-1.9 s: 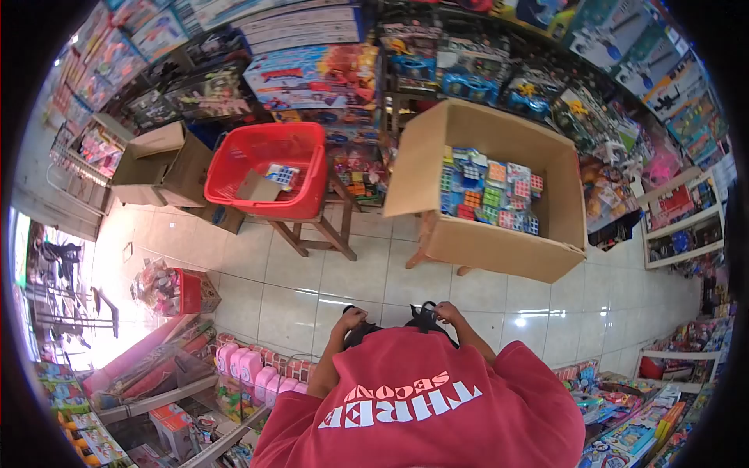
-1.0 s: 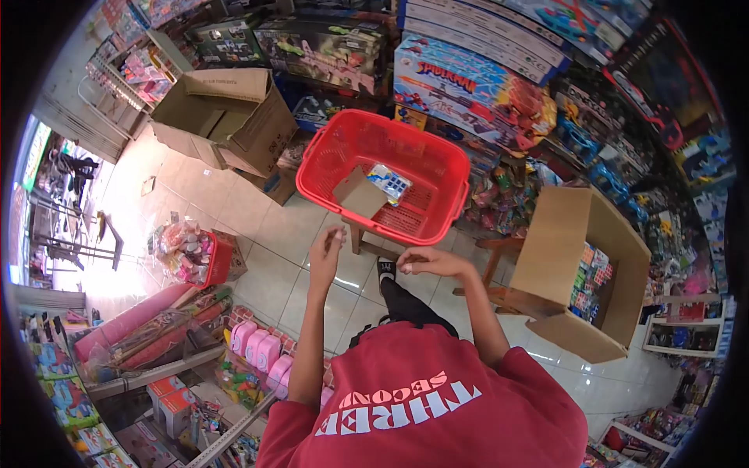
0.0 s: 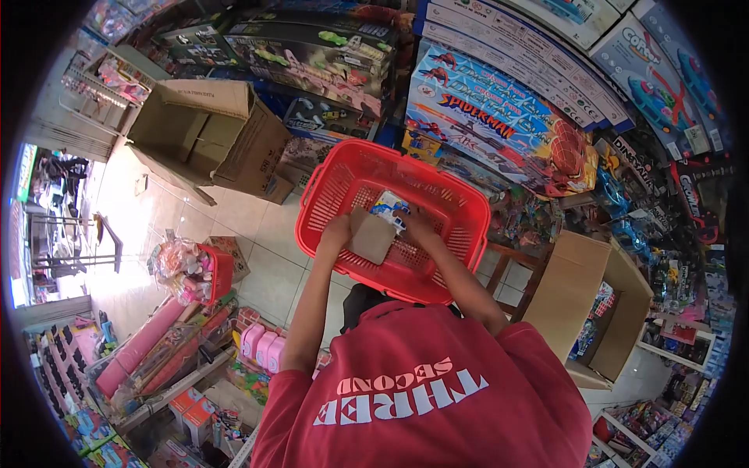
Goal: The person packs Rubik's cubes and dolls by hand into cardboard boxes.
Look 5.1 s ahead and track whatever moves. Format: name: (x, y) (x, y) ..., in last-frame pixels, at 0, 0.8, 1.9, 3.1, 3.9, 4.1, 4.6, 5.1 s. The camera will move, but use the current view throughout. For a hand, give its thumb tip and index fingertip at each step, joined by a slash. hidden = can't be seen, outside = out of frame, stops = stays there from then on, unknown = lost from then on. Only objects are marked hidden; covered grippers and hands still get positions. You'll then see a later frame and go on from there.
packaged Rubik's cube with green face: (392, 212) (402, 225) (429, 320) (567, 403) (604, 326) (590, 301) hidden hidden
small flat cardboard piece: (372, 236) (355, 218) (408, 281) (577, 375) (617, 302) (616, 292) (613, 294) (611, 296)
left hand: (345, 226)/(345, 220) (344, 227)/(340, 196) (407, 327)/(413, 319) (574, 410)/(572, 405) (628, 316)/(627, 310) (623, 306)/(624, 300) stops
right hand: (402, 235)/(396, 213) (435, 218)/(413, 215) (473, 335)/(459, 323) (564, 431)/(588, 421) (611, 348)/(618, 332) (593, 325)/(603, 306) (557, 308)/(573, 279) (562, 311)/(568, 286)

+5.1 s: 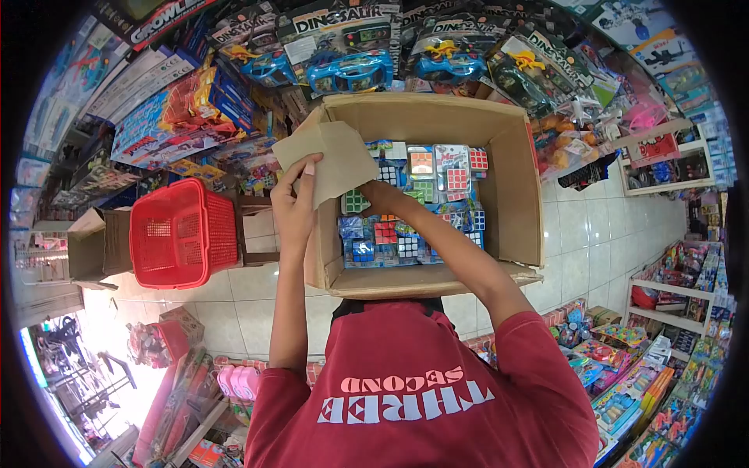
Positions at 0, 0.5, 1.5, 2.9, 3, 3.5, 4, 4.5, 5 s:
packaged Rubik's cube with green face: hidden hidden (368, 156) (413, 183) (413, 183) (413, 183) (413, 183) hidden hidden
small flat cardboard piece: (326, 160) (364, 154) hidden hidden hidden hidden hidden hidden hidden
large SiDU cardboard box: (421, 195) (421, 195) (421, 195) (428, 203) (425, 205) (437, 224) (439, 210) (436, 206) (455, 231)
left hand: (311, 168)/(319, 158) (343, 166)/(347, 156) (350, 185)/(353, 183) (289, 265)/(294, 261) (278, 265)/(279, 258) (315, 279)/(304, 257) (370, 290)/(368, 252) (382, 296)/(367, 254) (371, 290)/(351, 264)
right hand: (363, 216)/(352, 184) (410, 137)/(379, 150) (384, 167)/(377, 144) (548, 242)/(537, 230) (546, 241)/(528, 232) (551, 258)/(543, 248) (505, 246)/(502, 231) (473, 249)/(473, 239) (510, 265)/(519, 246)

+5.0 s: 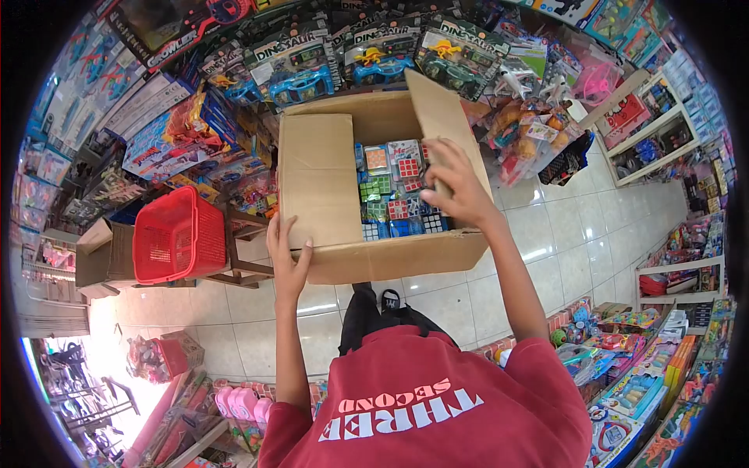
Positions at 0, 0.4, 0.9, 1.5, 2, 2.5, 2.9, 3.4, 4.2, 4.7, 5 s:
large SiDU cardboard box: (383, 187) (393, 201) (402, 191) (385, 183) (383, 175) (375, 183) (375, 180) (379, 193) (375, 199) (386, 212) (389, 217)
left hand: (311, 242)/(292, 218) (299, 265)/(283, 252) (260, 264)/(279, 245) (281, 245)/(283, 228) (284, 216)/(276, 206) (277, 223)/(272, 209) (290, 195)/(276, 186) (291, 192)/(288, 181) (293, 127)/(294, 125) (318, 126)/(317, 116) (326, 129)/(325, 119)
right hand: (425, 196)/(434, 180) (512, 178)/(530, 157) (527, 202)/(520, 192) (461, 228)/(466, 200) (485, 185)/(483, 174) (472, 217)/(474, 201) (462, 154)/(465, 148) (462, 158)/(457, 152) (464, 120)/(457, 124) (492, 154)/(486, 152) (495, 163)/(490, 160)

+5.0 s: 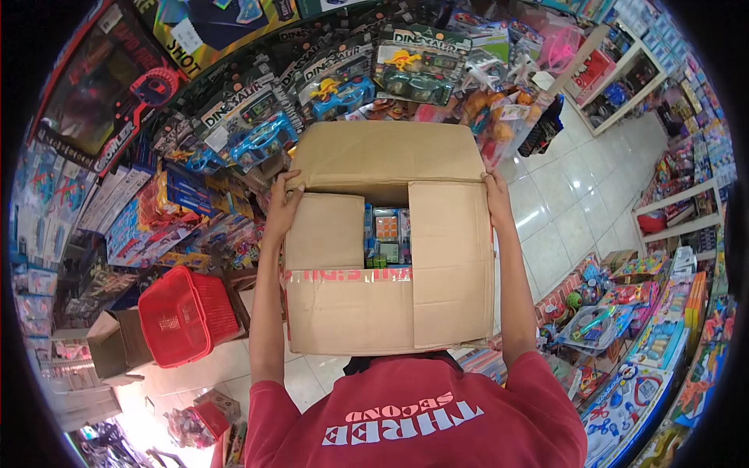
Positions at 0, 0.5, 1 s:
left hand: (302, 186)/(298, 173) (305, 187)/(296, 168) (272, 185)/(282, 173)
right hand: (483, 174)/(477, 171) (492, 186)/(488, 180) (497, 193)/(494, 186)

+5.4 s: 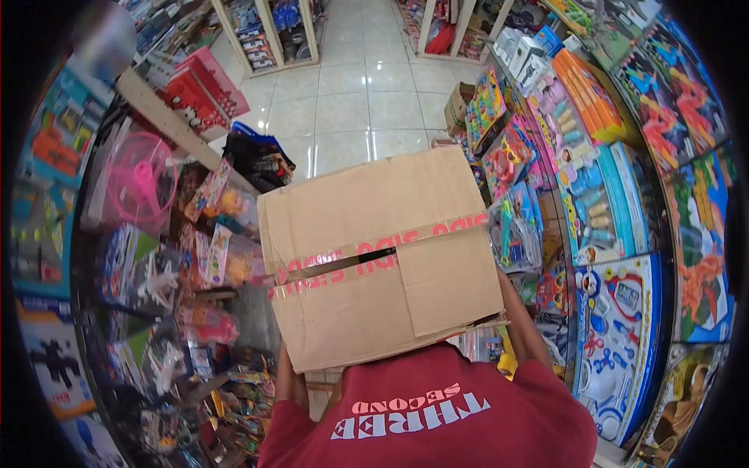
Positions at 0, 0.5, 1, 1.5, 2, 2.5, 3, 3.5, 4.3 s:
large SiDU cardboard box: (380, 257) (385, 203) (389, 178) (396, 167) (404, 161) stops
left hand: (282, 331)/(295, 328) (284, 221)/(296, 227) (333, 139)/(338, 149) (359, 145)/(364, 153) (367, 144)/(373, 152) (374, 162)/(368, 170) (385, 166)/(382, 177) (371, 214)/(366, 224) (372, 294)/(368, 302)

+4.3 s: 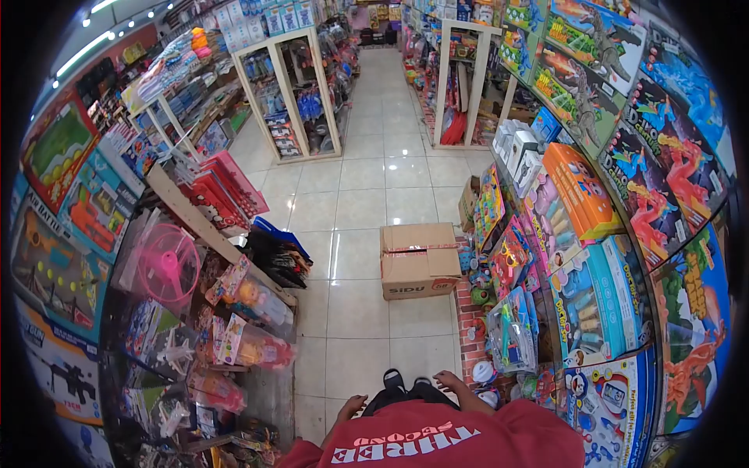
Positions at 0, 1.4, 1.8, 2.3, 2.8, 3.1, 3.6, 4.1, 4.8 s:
left hand: (368, 393)/(366, 398) outside outside outside outside outside unknown
right hand: (431, 376)/(434, 375) (393, 466)/(394, 462) outside outside outside outside outside unknown

